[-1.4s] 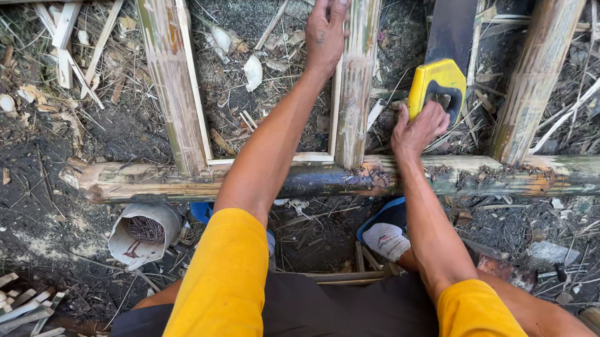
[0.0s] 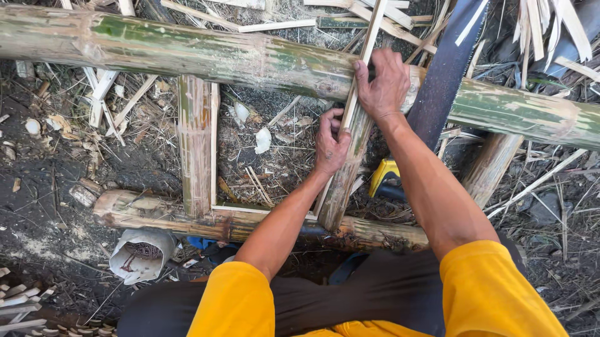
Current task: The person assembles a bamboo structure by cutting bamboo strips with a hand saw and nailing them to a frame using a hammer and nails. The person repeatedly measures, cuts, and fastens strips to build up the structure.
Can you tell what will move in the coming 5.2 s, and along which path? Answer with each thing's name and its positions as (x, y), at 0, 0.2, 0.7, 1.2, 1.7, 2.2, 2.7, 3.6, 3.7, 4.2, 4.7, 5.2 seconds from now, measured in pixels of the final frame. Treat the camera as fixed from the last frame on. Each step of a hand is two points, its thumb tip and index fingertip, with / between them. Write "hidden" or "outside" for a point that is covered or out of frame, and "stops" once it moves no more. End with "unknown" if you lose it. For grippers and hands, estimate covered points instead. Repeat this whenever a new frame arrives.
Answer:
hand saw with yellow handle: (433, 103) (433, 103) (433, 103) (445, 139) (434, 145) (336, 170) (307, 141) (285, 142) (304, 165) (258, 128) (277, 139) (243, 110)
long pale bamboo strip: (356, 86) (355, 88) (357, 83) (273, 75) (202, 109) (202, 105) (174, 108) (167, 110) (168, 111) (174, 107) stops
left hand: (346, 130)/(339, 111) (346, 132)/(341, 112) (347, 131)/(344, 110) (260, 108)/(260, 90) (238, 79)/(232, 58) (231, 78)/(224, 64) (212, 67)/(207, 56) (209, 68)/(200, 56) (210, 69)/(201, 56) (208, 62)/(195, 60) (204, 57)/(199, 57) (202, 58)/(199, 58)
right hand: (355, 61)/(369, 63) (355, 62)/(369, 65) (355, 57)/(369, 63) (385, 164)/(396, 163) (383, 211)/(393, 206) (326, 257)/(328, 251) (331, 212)/(337, 204) (320, 209)/(321, 203) (329, 226)/(328, 213) (295, 190)/(293, 181) (317, 210)/(316, 204) (286, 172)/(289, 168)

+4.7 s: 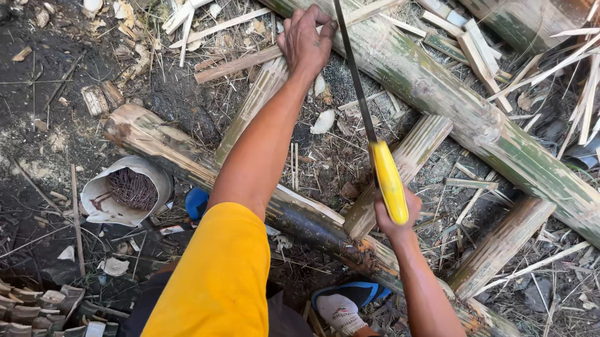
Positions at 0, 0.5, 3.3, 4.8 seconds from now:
hand saw with yellow handle: (367, 117) (353, 78) (356, 115) (355, 119)
left hand: (331, 28)/(328, 25) (330, 27)/(328, 26) (323, 13)/(307, 29) (324, 4)/(315, 5)
right hand: (380, 195)/(381, 189) (364, 149)/(367, 147) (357, 164)/(362, 157) (357, 187)/(358, 186)

